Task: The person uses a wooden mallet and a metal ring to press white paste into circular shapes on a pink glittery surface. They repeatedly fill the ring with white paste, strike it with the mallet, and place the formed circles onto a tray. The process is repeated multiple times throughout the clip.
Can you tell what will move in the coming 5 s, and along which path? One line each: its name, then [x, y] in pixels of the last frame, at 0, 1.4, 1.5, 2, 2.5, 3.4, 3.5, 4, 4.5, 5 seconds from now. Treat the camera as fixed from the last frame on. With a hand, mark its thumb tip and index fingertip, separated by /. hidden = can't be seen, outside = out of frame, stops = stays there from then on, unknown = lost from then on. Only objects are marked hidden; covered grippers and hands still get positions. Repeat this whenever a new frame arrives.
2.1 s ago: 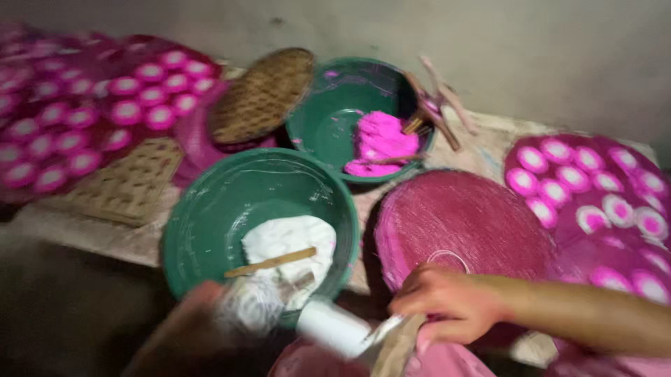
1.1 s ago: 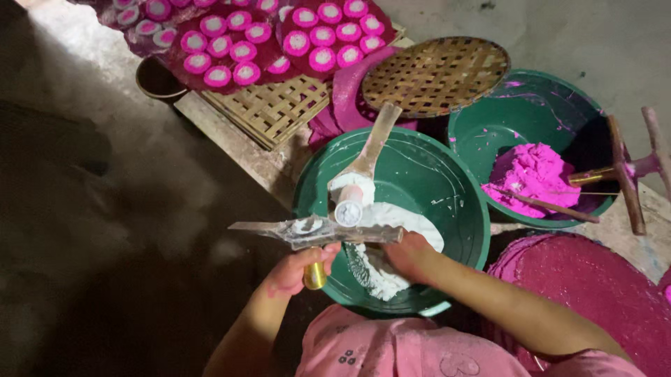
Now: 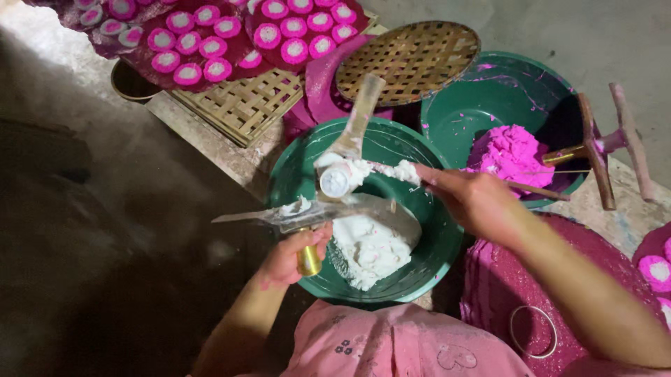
wooden dough press with white plunger: [320, 201] [340, 187] [329, 185] [310, 162] [325, 168] [293, 184] [270, 188] [286, 204] [292, 201] [347, 212]
flat wooden spatula: [404, 173] [364, 204] [371, 201] [361, 196] [366, 193] [384, 223] [374, 237] [384, 230] [394, 222] [406, 213]
lump of white dough: [372, 243] [372, 243] [372, 243] [372, 243] [372, 243] [372, 243] [372, 243] [367, 237] [356, 242] [362, 252]
left hand: [314, 233]/[325, 229] [344, 205]/[325, 156] [337, 200]/[317, 151] [325, 182]/[325, 160] [337, 183]/[295, 137] [303, 188]/[275, 158] [291, 193]/[260, 167] [273, 197]/[276, 170] [307, 204]/[270, 175] [348, 243]/[344, 186]
right hand: [433, 198]/[414, 173] [401, 220]/[376, 198] [415, 227]/[383, 199] [421, 239]/[391, 203] [395, 224]/[382, 200] [440, 249]/[414, 226] [423, 245]/[391, 223] [335, 235]/[339, 236] [404, 284]/[399, 274] [429, 223]/[420, 209]

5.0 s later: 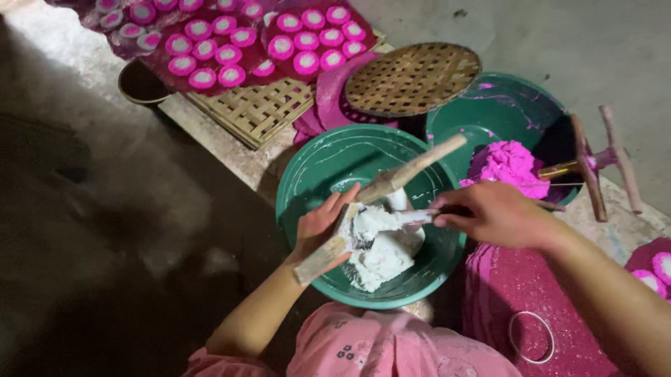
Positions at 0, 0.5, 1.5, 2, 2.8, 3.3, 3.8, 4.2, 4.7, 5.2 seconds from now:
wooden dough press with white plunger: [356, 215] [335, 205] [345, 175] [327, 160] [395, 294] [425, 229] [656, 332] [635, 375] outside [563, 337]
flat wooden spatula: [414, 217] [391, 218] [377, 178] [380, 227] [373, 235] stops
left hand: [357, 245]/[355, 189] [349, 223]/[341, 192] [355, 194]/[334, 147] [330, 190]/[334, 176] [391, 305]/[396, 275] [411, 262]/[428, 235] [494, 308]/[498, 290] [509, 312]/[501, 290] [562, 290]/[584, 281] [493, 245]/[507, 250]
right hand: [437, 226]/[428, 213] [451, 234]/[430, 213] [398, 212]/[392, 189] [390, 219]/[382, 183] [431, 315]/[436, 298] [481, 302]/[438, 254] outside/[653, 354] outside outside outside

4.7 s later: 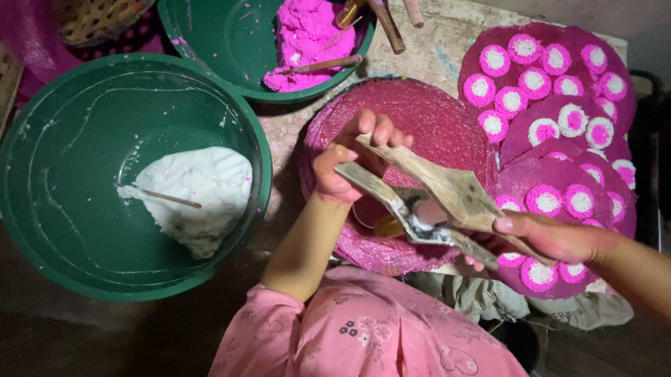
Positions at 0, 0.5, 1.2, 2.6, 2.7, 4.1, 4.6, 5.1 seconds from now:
wooden dough press with white plunger: [435, 204] [390, 187] [389, 176] [531, 195] [529, 196] [371, 164] [385, 152] [410, 169]
left hand: [348, 154]/[362, 133] [299, 132]/[314, 129] [303, 103]/[324, 110] [327, 157]/[298, 116] [333, 176]/[310, 140] [276, 110]/[306, 122] [299, 95]/[322, 109] [317, 121]/[354, 118]
right hand: [497, 218]/[455, 234] [437, 199]/[438, 245] [422, 195]/[428, 222] [569, 248]/[504, 223] [567, 240]/[498, 223] [406, 179]/[417, 211] [416, 166]/[435, 187] [455, 178]/[468, 207]

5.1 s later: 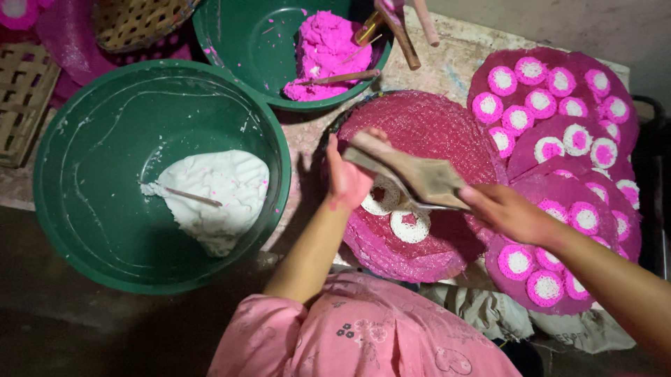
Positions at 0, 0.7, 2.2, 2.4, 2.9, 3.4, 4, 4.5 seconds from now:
wooden dough press with white plunger: [421, 180] [554, 222] [176, 209] [163, 200] [104, 201] [101, 210] [106, 204] [177, 198]
flat wooden spatula: [187, 196] [187, 196] hidden hidden hidden [179, 191] [200, 195] [108, 222]
thin metal ring: [380, 195] [392, 155] [366, 137] stops
lump of white dough: [215, 198] [215, 198] [215, 198] [215, 198] [215, 198] [189, 203] [62, 228] [62, 228]
left hand: [334, 131]/[369, 129] [375, 180]/[366, 114] [145, 238]/[173, 207] [140, 246]/[194, 229] [132, 212]/[112, 193] [131, 210]/[116, 192] [133, 206]/[91, 185] [191, 216]/[183, 188]
right hand: [465, 191]/[476, 220] [575, 269]/[513, 263] [294, 232]/[304, 199] [254, 125]/[230, 118] [191, 190]/[201, 175] [224, 185]/[197, 188] [261, 185]/[238, 186] [204, 218]/[190, 208]

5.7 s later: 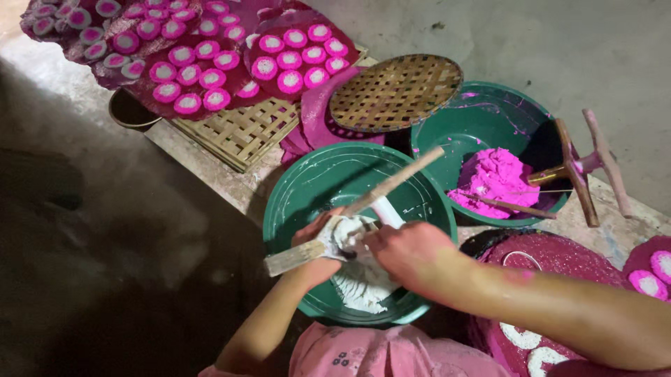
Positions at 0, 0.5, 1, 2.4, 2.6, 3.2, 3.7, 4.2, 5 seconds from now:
wooden dough press with white plunger: [344, 225] [307, 190] [301, 183] [382, 286] [399, 260] [371, 284] [396, 216] outside outside
flat wooden spatula: [362, 239] [346, 239] [351, 248] hidden hidden hidden [363, 289] stops
thin metal ring: [522, 267] [522, 267] [522, 267] [522, 267] [522, 267] [522, 267] [522, 267] [522, 267] [505, 314]
round pink glittery mesh mat: [556, 306] [556, 306] [556, 306] [556, 306] [556, 306] [556, 306] [556, 306] [567, 342] [571, 335]
left hand: [349, 235]/[339, 205] [324, 202]/[305, 172] [318, 192]/[285, 159] [365, 250]/[387, 249] [374, 283]/[397, 236] [342, 231]/[334, 219] [337, 207]/[318, 179] [508, 291]/[499, 259] [500, 342]/[507, 335]
right hand: [389, 256]/[381, 240] [371, 258]/[363, 240] [377, 268]/[367, 252] [426, 340]/[423, 244] [443, 338]/[412, 291] [396, 344]/[405, 292] [402, 255]/[396, 246] outside/[646, 364] outside

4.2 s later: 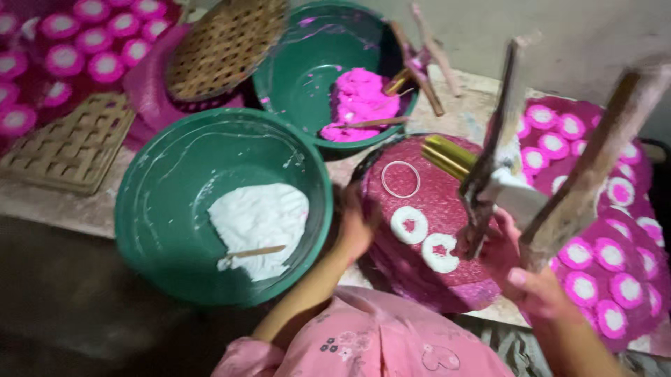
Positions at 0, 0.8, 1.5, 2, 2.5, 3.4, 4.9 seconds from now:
wooden dough press with white plunger: [524, 194] [621, 251] [452, 235] [417, 203] [427, 199] [518, 220] [486, 233]
thin metal ring: [401, 179] [393, 217] [396, 222] [396, 222] [396, 222] [396, 222] [412, 214]
left hand: [381, 199]/[365, 173] [395, 243]/[399, 235] [379, 179]/[404, 163] [341, 157]/[353, 150] [360, 148]/[372, 148] [401, 235]/[389, 178] [417, 219]/[407, 186]
right hand: [514, 279]/[480, 213] [581, 323]/[576, 256] [501, 256]/[469, 281] [454, 217]/[461, 249] [461, 215]/[463, 237] [571, 257]/[516, 259] [530, 272]/[484, 271]

